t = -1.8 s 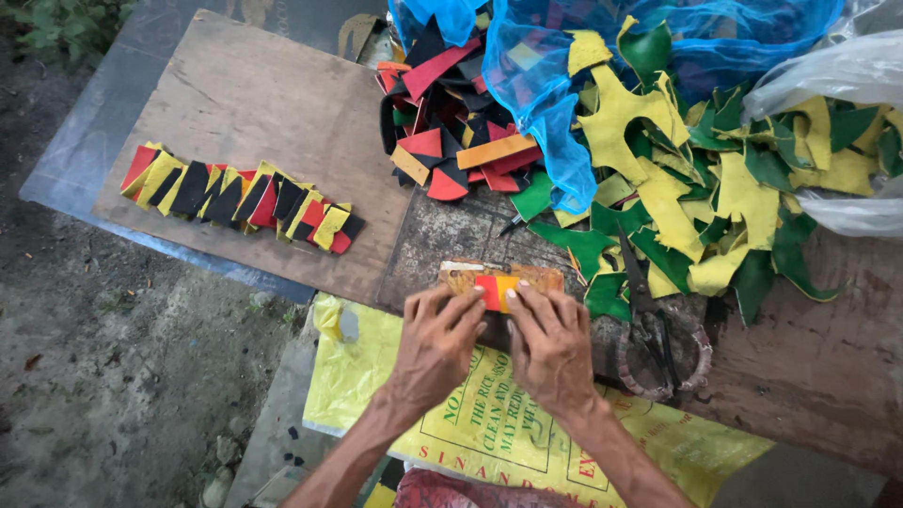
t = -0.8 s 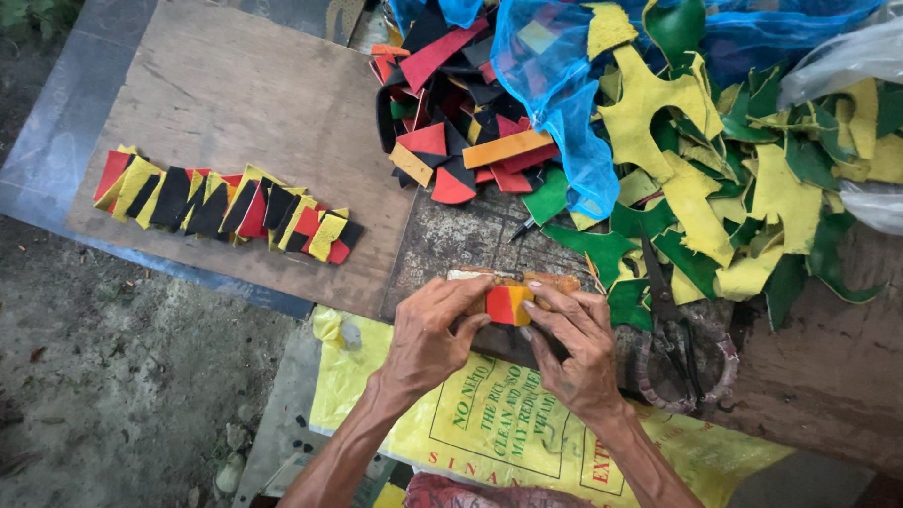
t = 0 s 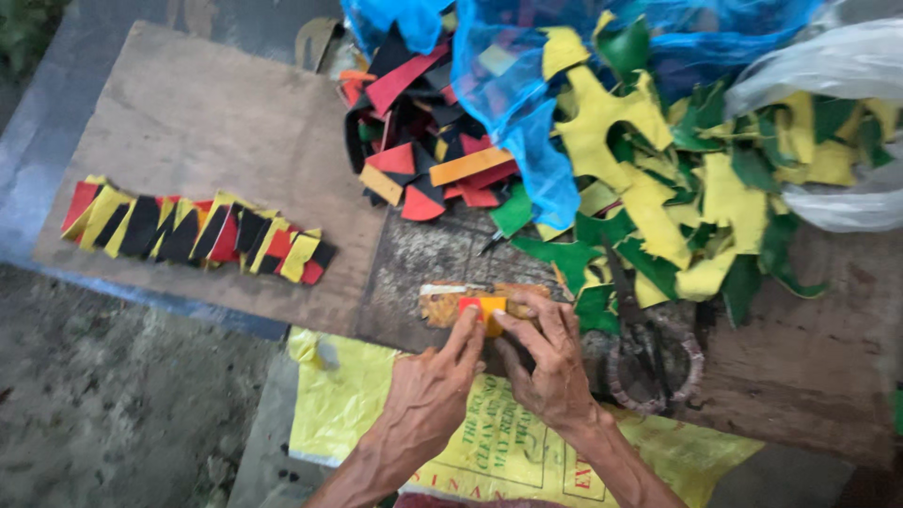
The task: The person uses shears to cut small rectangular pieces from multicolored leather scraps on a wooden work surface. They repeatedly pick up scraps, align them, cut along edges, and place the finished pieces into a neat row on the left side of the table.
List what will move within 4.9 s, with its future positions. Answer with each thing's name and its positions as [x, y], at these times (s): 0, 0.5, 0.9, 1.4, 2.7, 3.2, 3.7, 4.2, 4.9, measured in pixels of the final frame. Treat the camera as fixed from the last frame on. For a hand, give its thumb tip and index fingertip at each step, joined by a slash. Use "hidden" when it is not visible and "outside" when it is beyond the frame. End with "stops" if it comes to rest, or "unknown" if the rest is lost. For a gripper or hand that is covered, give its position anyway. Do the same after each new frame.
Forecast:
green wedge-shaped leather scrap: hidden hidden hidden hidden [556, 324] [536, 292] [533, 306] [589, 316] [589, 316]
curved green leather scrap: hidden hidden hidden hidden hidden hidden hidden [682, 174] [489, 247]
long yellow-backed green leather scrap: [653, 217] [653, 217] [653, 217] [653, 217] [653, 217] [653, 217] [662, 195] [643, 226] [643, 226]
left hand: [464, 375]/[474, 321] [524, 275]/[527, 255] [537, 162]/[543, 127] [519, 132]/[545, 106] [550, 348]/[546, 314] [519, 320]/[508, 276] [523, 331]/[528, 293] [453, 259]/[452, 234] [468, 246]/[471, 229]
right hand: [504, 346]/[500, 315] [612, 268]/[610, 259] [608, 296]/[610, 274] [642, 307]/[639, 290] [567, 354]/[560, 347] [579, 312]/[566, 287] [631, 232]/[631, 214] [704, 195]/[725, 188] [526, 340]/[510, 326]

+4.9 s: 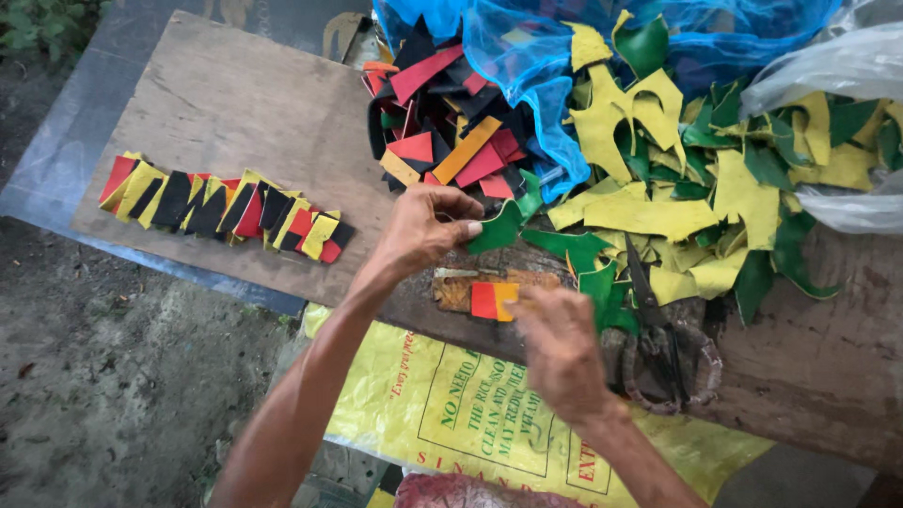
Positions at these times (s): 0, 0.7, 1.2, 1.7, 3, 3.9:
curved green leather scrap: [497, 229] [500, 264] [500, 266] [504, 266] [589, 195] [702, 202]
left hand: [476, 228]/[480, 213] [485, 258]/[495, 243] [479, 258]/[490, 251] [478, 263]/[494, 252] [550, 208]/[565, 174] [511, 226]/[491, 224]
right hand: [528, 319]/[514, 304] [516, 346]/[496, 302] stops

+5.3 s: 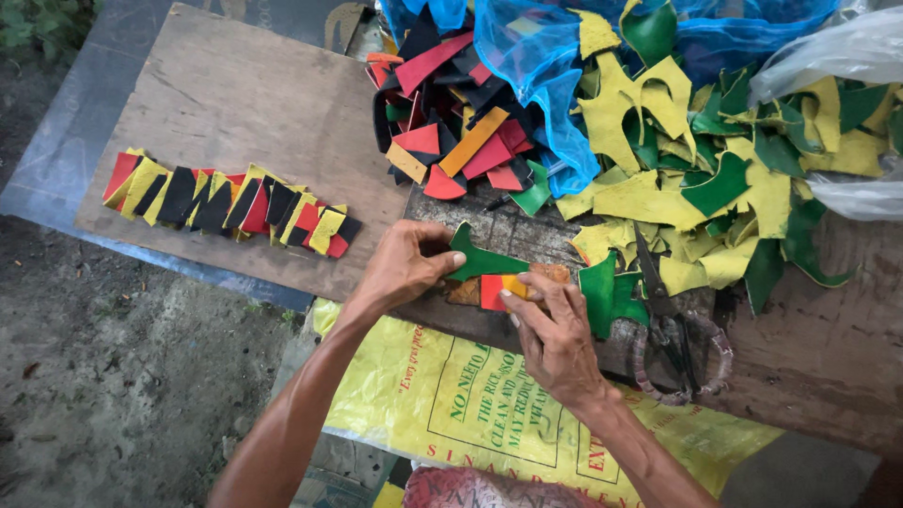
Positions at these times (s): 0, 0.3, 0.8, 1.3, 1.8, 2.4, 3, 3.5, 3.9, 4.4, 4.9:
long tapered green leather scrap: [487, 260] [483, 260] [482, 263] [467, 229] [473, 241] [478, 243] [490, 255] [495, 252] [496, 248] [499, 241] [502, 232]
left hand: [460, 256]/[459, 249] [460, 258]/[463, 247] [460, 256]/[464, 246] [440, 234]/[443, 219] [447, 243]/[449, 225] [451, 246]/[451, 222] [462, 262]/[463, 242] [467, 261]/[467, 245] stops

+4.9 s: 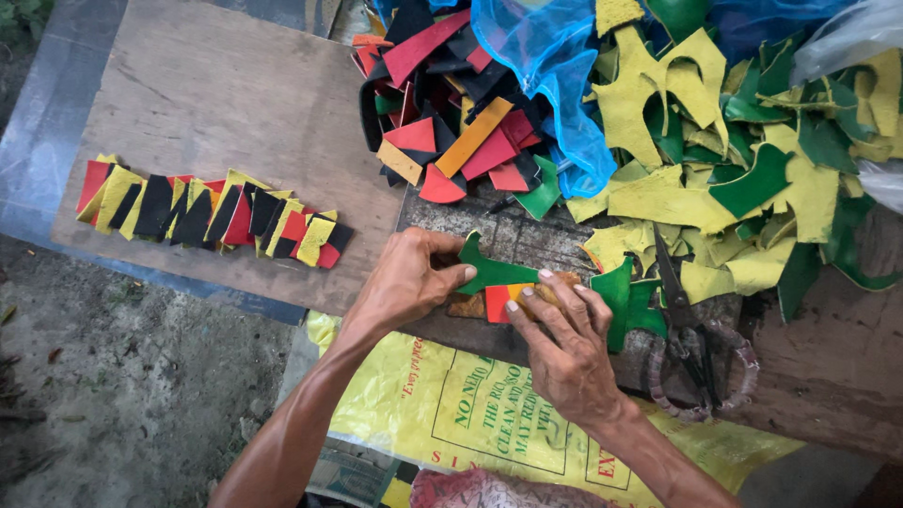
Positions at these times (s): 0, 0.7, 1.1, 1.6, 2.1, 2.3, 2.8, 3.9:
shears with wrapped handles: [683, 322] [683, 322] [683, 322] [683, 322] [683, 322] [683, 322] [683, 322] [559, 402]
long tapered green leather scrap: [497, 271] [494, 272] [496, 274] [495, 273] [495, 276] [497, 272] [491, 265] [529, 276]
left hand: [470, 270]/[469, 252] [469, 272]/[471, 254] [467, 272]/[470, 255] [467, 272]/[468, 251] [468, 275]/[468, 256] [474, 279]/[467, 256] [471, 272]/[467, 249] [500, 290]/[495, 263]
right hand: [532, 334]/[511, 306] [569, 315]/[523, 307] [567, 353]/[521, 310] [545, 348]/[517, 309] [543, 349]/[517, 310] [543, 349]/[516, 310] [555, 344]/[533, 314] [539, 455]/[536, 450]

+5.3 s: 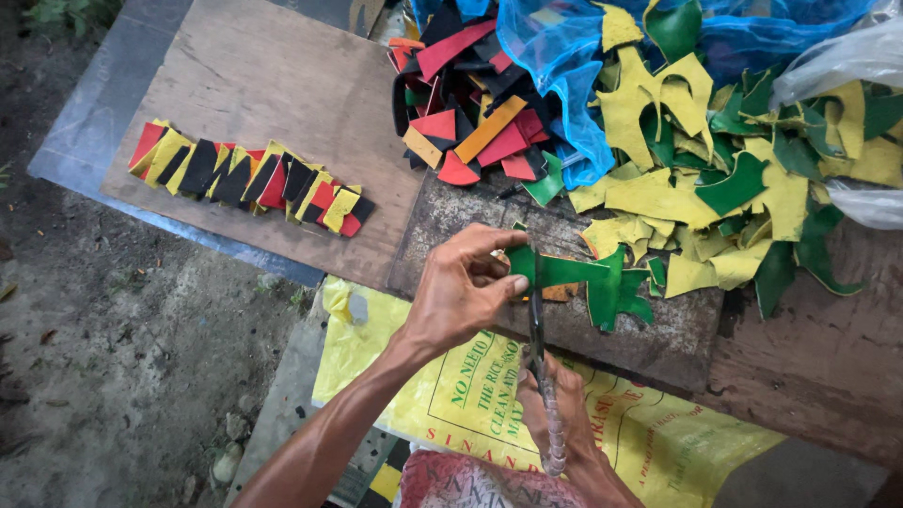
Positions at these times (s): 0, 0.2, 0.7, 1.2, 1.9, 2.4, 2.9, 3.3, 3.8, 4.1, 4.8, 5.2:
shears with wrapped handles: [538, 346] [537, 346] [537, 346] [556, 315] [635, 300] [642, 294] [610, 322] [562, 337] [539, 347] [542, 344] stops
long tapered green leather scrap: [553, 270] [553, 269] [556, 270] hidden hidden hidden [500, 227] [509, 239] [516, 248] stops
small green leather offcut: hidden hidden hidden [543, 251] [522, 164] stops
left hand: [522, 283]/[527, 240] [523, 286]/[526, 240] [521, 287]/[523, 250] [539, 284]/[542, 244] [545, 221]/[574, 181] [556, 231]/[577, 186] [499, 262]/[489, 228] [502, 263]/[504, 235] [517, 271]/[516, 244] [517, 274]/[515, 246] [519, 277]/[518, 241] [518, 278]/[517, 238]
right hand: [527, 382]/[527, 380] [525, 383]/[528, 384] [523, 377]/[518, 384] [530, 340]/[532, 360] [609, 323]/[619, 345] [613, 325]/[618, 340] [571, 352]/[582, 356] [522, 378]/[537, 383] [519, 388]/[522, 386] [518, 381]/[528, 380] [522, 372]/[529, 385] [534, 385]/[531, 387]

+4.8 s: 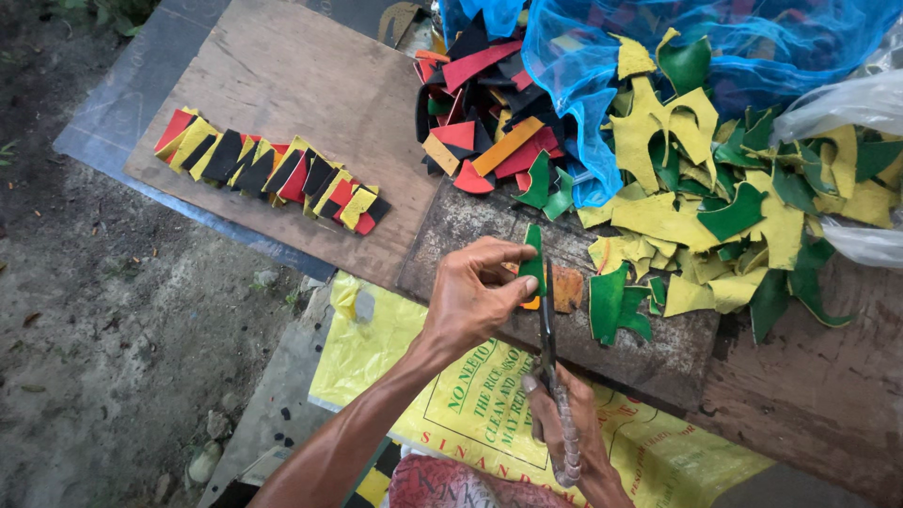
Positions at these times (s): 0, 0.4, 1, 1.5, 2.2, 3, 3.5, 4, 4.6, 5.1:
shears with wrapped handles: [549, 353] [549, 351] [550, 351] [551, 352] [553, 349] [658, 322] [658, 319] [660, 293] stops
long tapered green leather scrap: [532, 260] [531, 264] [533, 265] [539, 271] [541, 274] [496, 244] [486, 230] [485, 227] [529, 261] [531, 268]
left hand: [533, 284]/[534, 251] [530, 286]/[532, 248] [533, 289]/[534, 252] [538, 289]/[540, 255] [540, 292]/[541, 256] [494, 252]/[497, 228] [474, 232]/[476, 210] [468, 236]/[472, 213] [519, 251]/[525, 241] [514, 251]/[529, 250]
right hand: [525, 380]/[530, 394] [535, 395]/[532, 397] [537, 400]/[538, 405] [533, 393]/[532, 397] [535, 396]/[540, 407] [643, 351]/[674, 346] [646, 358]/[675, 332] [623, 326]/[621, 315] [523, 341]/[515, 295] [524, 338]/[518, 295]

